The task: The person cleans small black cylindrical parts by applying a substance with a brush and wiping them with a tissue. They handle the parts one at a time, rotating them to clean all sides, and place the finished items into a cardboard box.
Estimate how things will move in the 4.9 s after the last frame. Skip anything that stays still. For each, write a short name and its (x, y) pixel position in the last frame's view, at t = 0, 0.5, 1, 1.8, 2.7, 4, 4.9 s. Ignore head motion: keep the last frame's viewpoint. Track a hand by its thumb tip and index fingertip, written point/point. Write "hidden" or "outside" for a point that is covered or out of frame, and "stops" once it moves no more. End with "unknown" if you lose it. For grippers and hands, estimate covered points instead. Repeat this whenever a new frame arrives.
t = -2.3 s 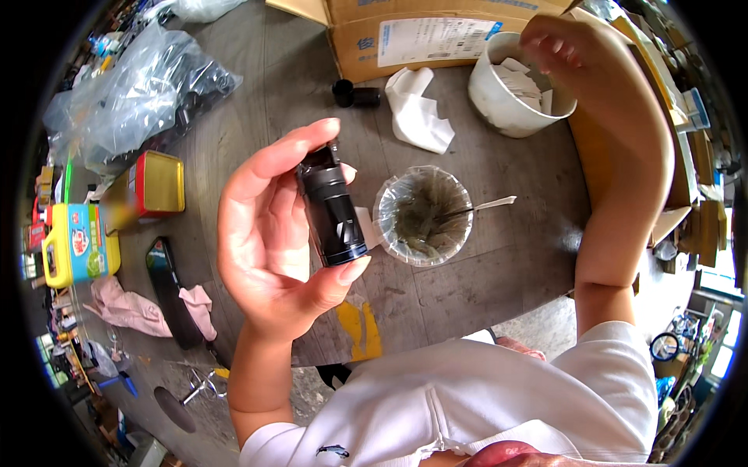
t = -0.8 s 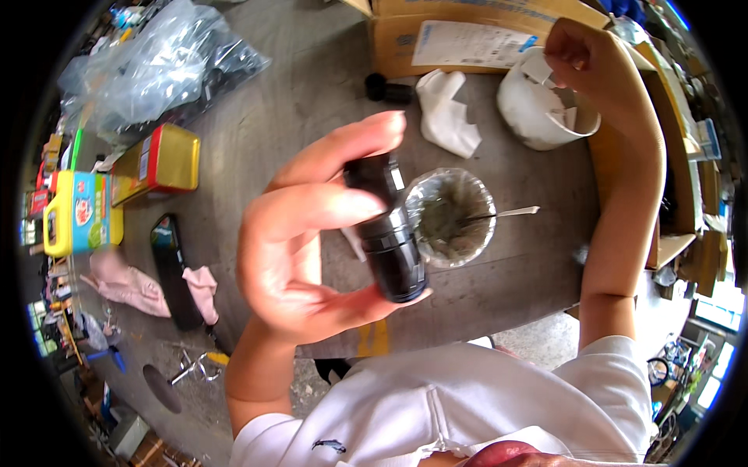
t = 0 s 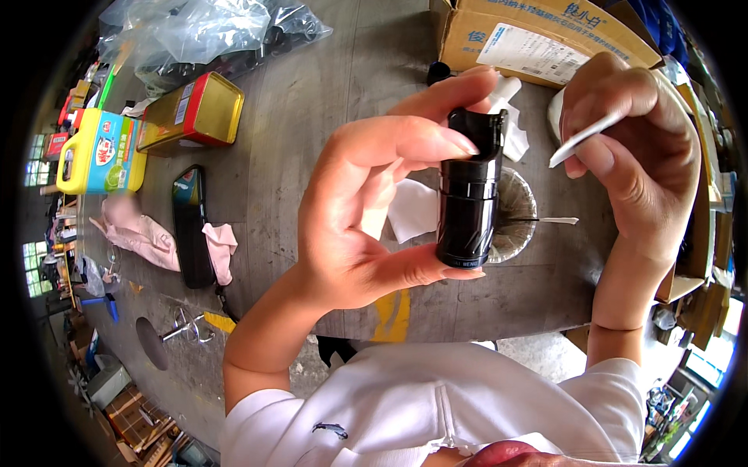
glossy black cylindrical part: (470, 190) (480, 205) (480, 214) (445, 188) (467, 196) (470, 205) (457, 205)
small white paper card: (584, 139) (542, 193) (521, 210) (471, 198) (539, 165) (533, 217) (577, 158)
left hand: (471, 297)/(462, 139) (473, 315)/(465, 143) (467, 307)/(468, 173) (494, 260)/(399, 21) (516, 258)/(369, 36) (529, 250)/(298, 40) (454, 326)/(456, 126)
right hand: (586, 148)/(581, 99) (543, 201)/(544, 173) (533, 212)/(541, 187) (504, 204)/(501, 194) (549, 165)/(545, 156) (547, 221)/(552, 207) (570, 185)/(578, 156)

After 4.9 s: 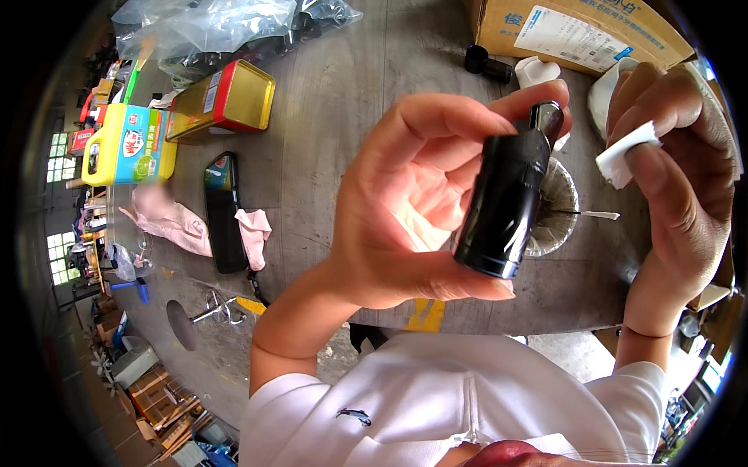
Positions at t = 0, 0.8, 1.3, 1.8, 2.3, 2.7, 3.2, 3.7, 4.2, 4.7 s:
glossy black cylindrical part: (506, 196) (524, 218) (535, 210) (540, 200) (522, 198) (523, 232) (540, 361) (546, 451) (549, 452) (541, 443)
small white paper card: (625, 153) (580, 214) (584, 215) (587, 206) (607, 168) (696, 139) (686, 387) outside (559, 460) (555, 454)
left hand: (495, 325)/(504, 112) (518, 298)/(525, 151) (514, 288)/(536, 172) (518, 265)/(535, 169) (505, 311)/(536, 137) (494, 347)/(537, 167) (474, 433)/(587, 255) outside/(584, 406) outside/(584, 418) (509, 459)/(560, 437)
right hand: (619, 181)/(626, 151) (605, 202)/(609, 169) (611, 205)/(611, 169) (614, 200)/(610, 163) (638, 160)/(619, 133) (720, 158)/(694, 118) (685, 402)/(690, 379) outside/(581, 462) (556, 464)/(569, 457) (550, 454)/(562, 454)

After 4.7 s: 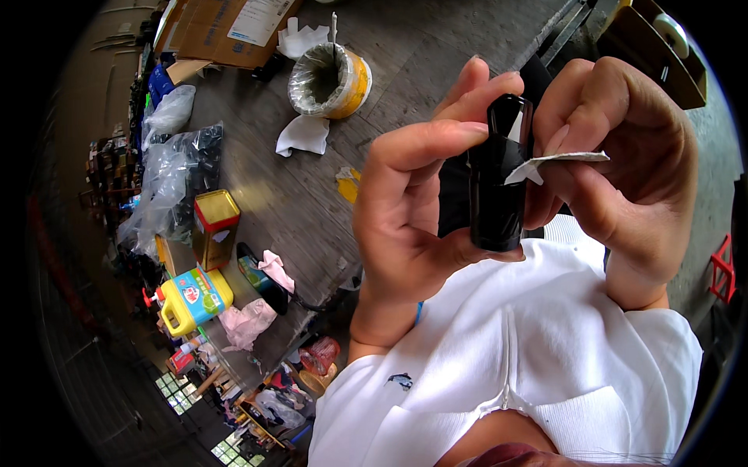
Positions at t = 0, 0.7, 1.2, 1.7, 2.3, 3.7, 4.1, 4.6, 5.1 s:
glossy black cylindrical part: (499, 175) (506, 184) (523, 178) (534, 163) (600, 180) (377, 242) (336, 197) (334, 210) hidden
small white paper card: (553, 165) (545, 164) (640, 120) (622, 204) hidden hidden hidden hidden hidden
left hand: (529, 252)/(474, 130) (535, 244)/(477, 145) (551, 261)/(492, 138) (549, 214)/(515, 126) (601, 260)/(577, 133) (434, 271)/(350, 244) (367, 213)/(323, 210) (358, 208)/(285, 201) (343, 210)/(282, 211)
right hand: (544, 172)/(568, 152) (546, 180)/(569, 156) (645, 136)/(618, 120) (620, 206)/(621, 212) (659, 167)/(650, 145) (449, 301)/(326, 205) (343, 218)/(331, 191) (356, 212)/(332, 205) (252, 246)/(230, 200)

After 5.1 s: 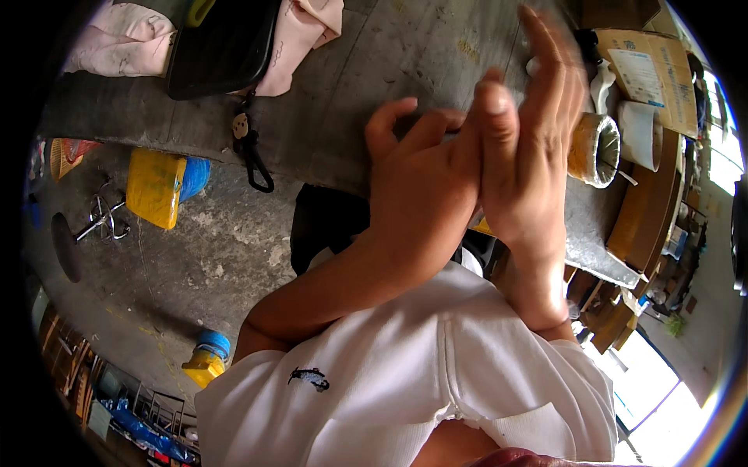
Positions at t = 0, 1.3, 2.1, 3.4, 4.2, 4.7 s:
glossy black cylindrical part: hidden (526, 200) (556, 219) (530, 216) (518, 215) (522, 221)
white wiping tissue: (548, 104) (548, 104) (548, 104) (538, 246) (531, 230) (526, 199)
left hand: (482, 169)/(497, 85) (537, 265)/(491, 77) (543, 309)/(558, 163) (522, 216)/(515, 178) (495, 277)/(542, 171) (541, 268)/(546, 120)
right hand: (546, 101)/(566, 22) (541, 115)/(558, 82) (535, 142)/(541, 132) (555, 228)/(549, 200) (553, 180)/(526, 172) (573, 207)/(560, 171)

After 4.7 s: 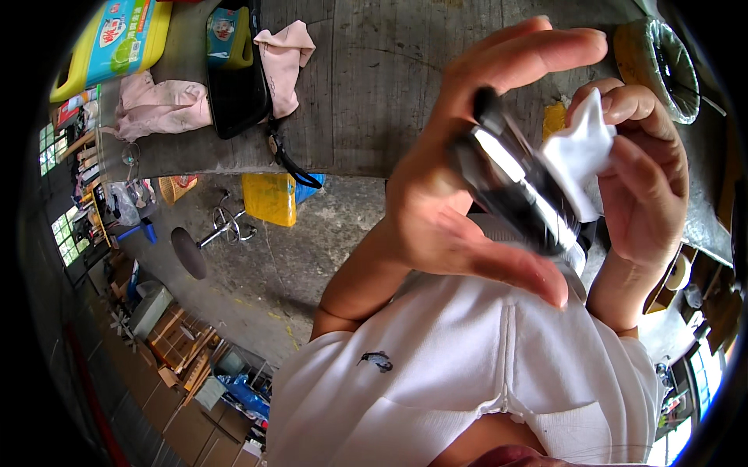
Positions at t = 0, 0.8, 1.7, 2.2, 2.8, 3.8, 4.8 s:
glossy black cylindrical part: (514, 181) (450, 64) (548, 103) (537, 116) (596, 175) (594, 175) (578, 258)
white wiping tissue: (577, 152) (579, 147) (552, 160) (544, 165) (567, 106) (599, 136) (563, 152)
left hand: (541, 250)/(532, 35) (548, 216)/(421, 4) (567, 207)/(558, 114) (549, 136)/(508, 130) (576, 175)/(524, 144) (567, 180)/(515, 142) (473, 320)/(486, 217)
right hand: (632, 153)/(604, 102) (632, 162)/(625, 131) (561, 166)/(601, 140) (554, 174)/(591, 158) (600, 99)/(598, 87) (677, 146)/(632, 149) (604, 131)/(568, 95)

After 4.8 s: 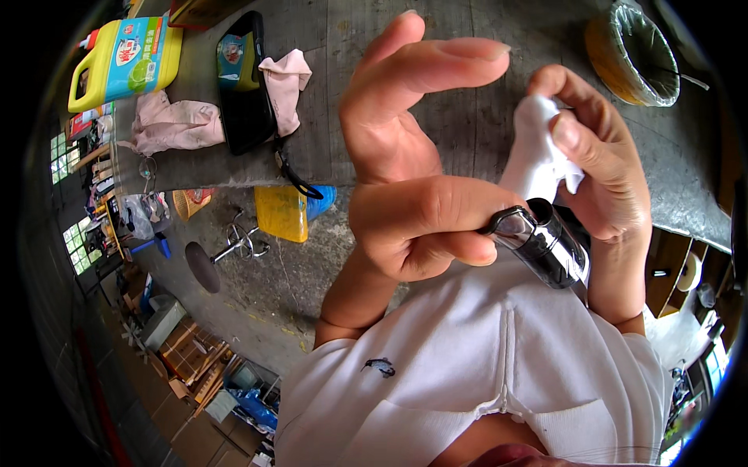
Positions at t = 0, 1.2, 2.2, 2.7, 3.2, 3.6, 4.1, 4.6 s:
glossy black cylindrical part: (543, 242) (561, 248) (639, 267) hidden hidden hidden hidden hidden
white wiping tissue: (538, 149) (480, 82) (480, 82) (480, 82) (480, 82) (480, 82) (480, 82) (483, 89)
left hand: (435, 296)/(459, 212) (513, 323)/(497, 224) (629, 282)/(642, 297) (451, 45)/(444, 12) (463, 14)/outside (456, 14)/(438, 11) (482, 40)/(440, 12) (466, 48)/(476, 30)
right hand: (560, 119)/(533, 94) (578, 295)/(612, 219) (654, 308)/(676, 253) unknown

